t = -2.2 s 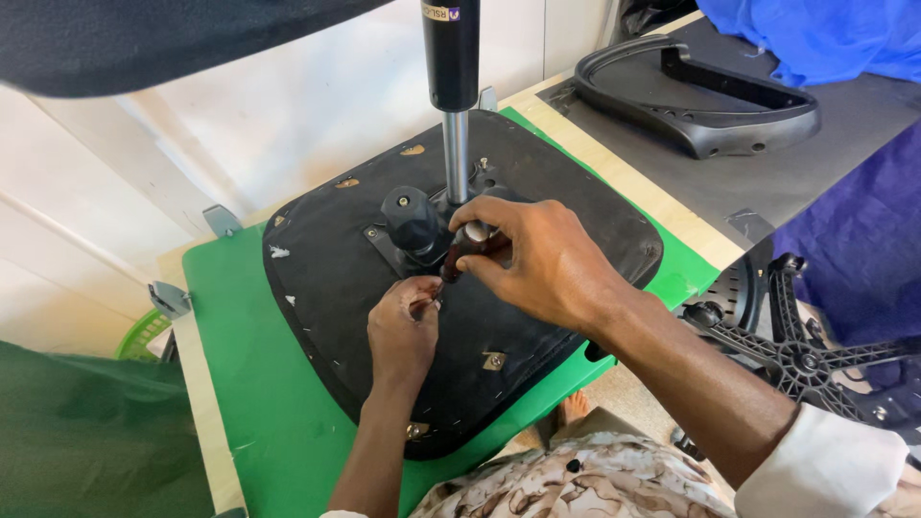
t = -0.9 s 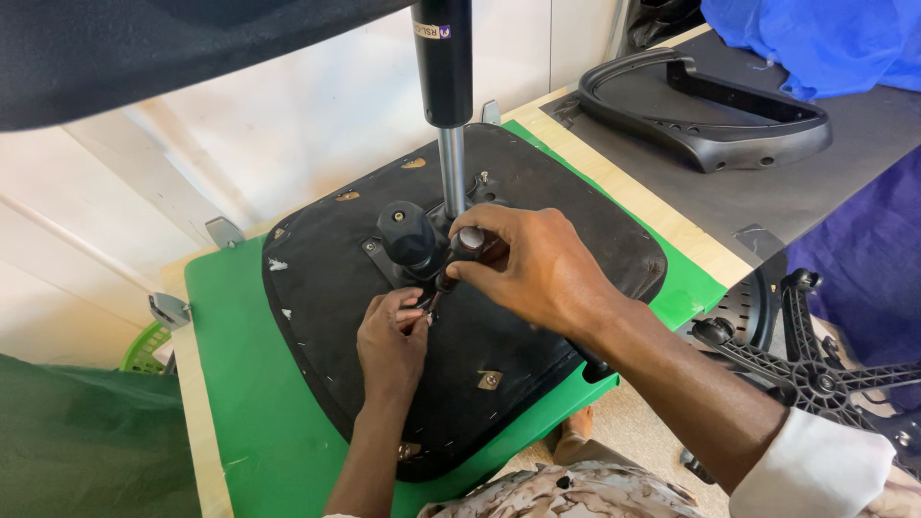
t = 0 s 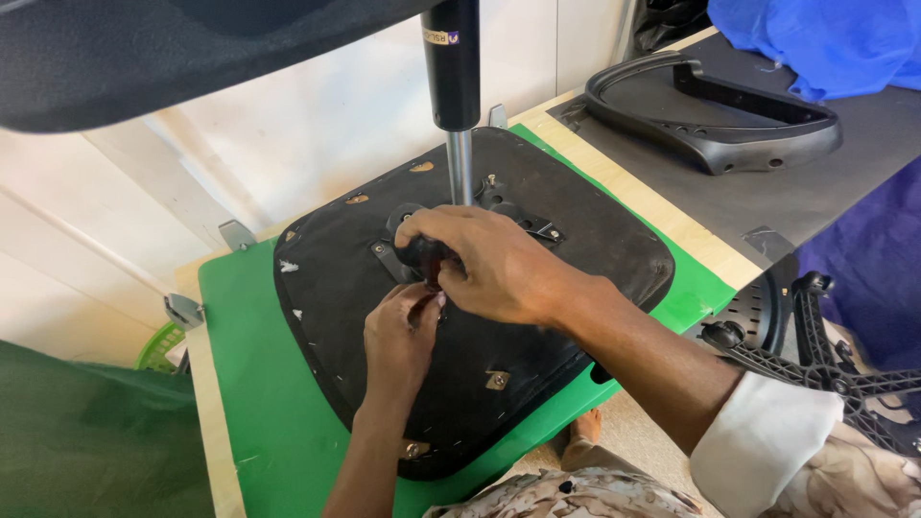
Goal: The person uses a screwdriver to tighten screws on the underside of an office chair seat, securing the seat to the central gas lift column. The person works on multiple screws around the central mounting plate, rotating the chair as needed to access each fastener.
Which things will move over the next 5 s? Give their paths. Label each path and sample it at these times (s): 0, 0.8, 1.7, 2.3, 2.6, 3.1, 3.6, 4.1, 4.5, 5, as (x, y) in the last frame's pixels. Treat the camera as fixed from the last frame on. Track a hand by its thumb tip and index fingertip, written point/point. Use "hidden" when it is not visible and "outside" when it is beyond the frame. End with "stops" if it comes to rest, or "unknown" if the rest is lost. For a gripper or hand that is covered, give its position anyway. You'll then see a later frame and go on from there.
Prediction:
red and black screwdriver with grey cap: (432, 262) (433, 261) (420, 254) (418, 249) (409, 254) (405, 257) (418, 251) (421, 248) (407, 248) (413, 242)
left hand: (436, 301)/(435, 289) (441, 294)/(440, 273) (441, 273)/(418, 263) (419, 264)/(400, 222) (393, 237)/(404, 199) (413, 243)/(402, 220) (424, 241)/(415, 214) (434, 243)/(417, 214) (417, 240)/(424, 208) (411, 236)/(417, 205)
right hand: (446, 272)/(411, 244) (417, 253)/(418, 215) (416, 233)/(407, 217) (413, 223)/(405, 201) (406, 263)/(394, 230) (402, 268)/(407, 230) (408, 267)/(404, 236) (410, 266)/(409, 225) (414, 273)/(399, 244) (418, 260)/(410, 236)

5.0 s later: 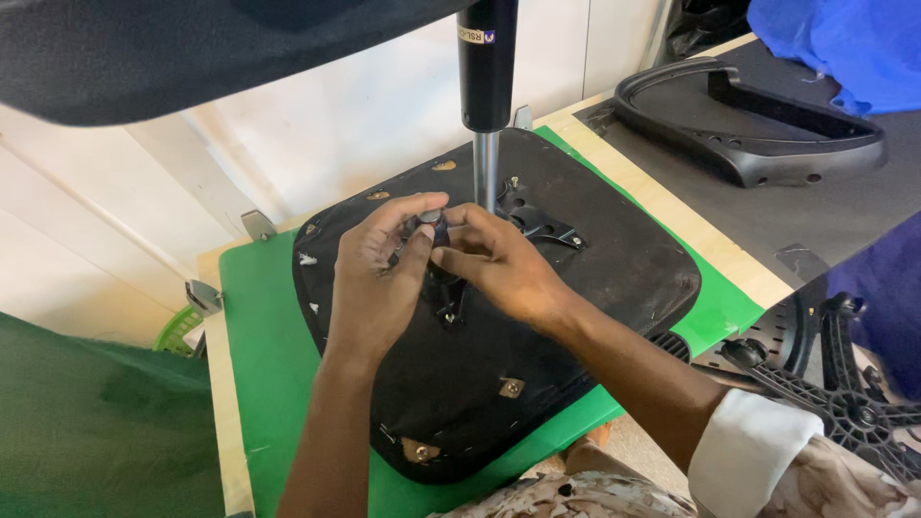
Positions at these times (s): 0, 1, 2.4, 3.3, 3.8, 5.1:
left hand: (433, 232)/(441, 201) (466, 232)/(462, 209) (447, 243)/(437, 209) (437, 240)/(429, 205) (438, 244)/(436, 205) (452, 240)/(428, 211)
right hand: (438, 256)/(431, 231) (437, 283)/(444, 256) (440, 271)/(433, 232) (438, 260)/(431, 233) (441, 262)/(445, 234) (433, 269)/(444, 235)

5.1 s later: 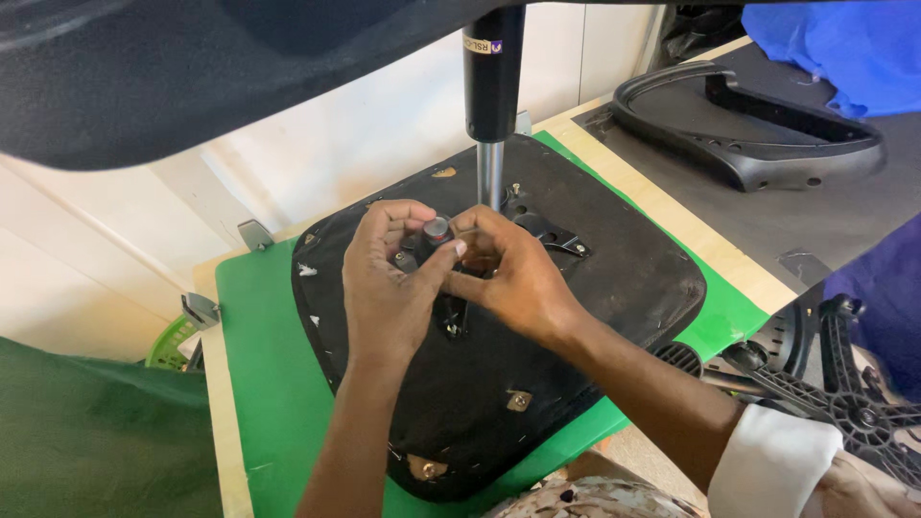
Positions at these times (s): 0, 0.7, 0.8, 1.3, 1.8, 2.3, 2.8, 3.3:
red and black screwdriver with grey cap: (439, 246) (451, 253) (443, 253) (463, 265) (473, 259) (444, 264) (458, 259) (461, 269)
left hand: (457, 246)/(432, 217) (477, 250)/(449, 223) (467, 251)/(456, 216) (488, 268)/(468, 241) (475, 268)/(466, 222) (454, 270)/(440, 234) (467, 271)/(457, 235) (484, 278)/(459, 229)
right hand: (438, 275)/(448, 240) (449, 277)/(442, 241) (452, 286)/(435, 251) (458, 292)/(446, 256) (461, 300)/(457, 241) (453, 290)/(436, 252) (459, 289)/(453, 254) (466, 294)/(457, 255)

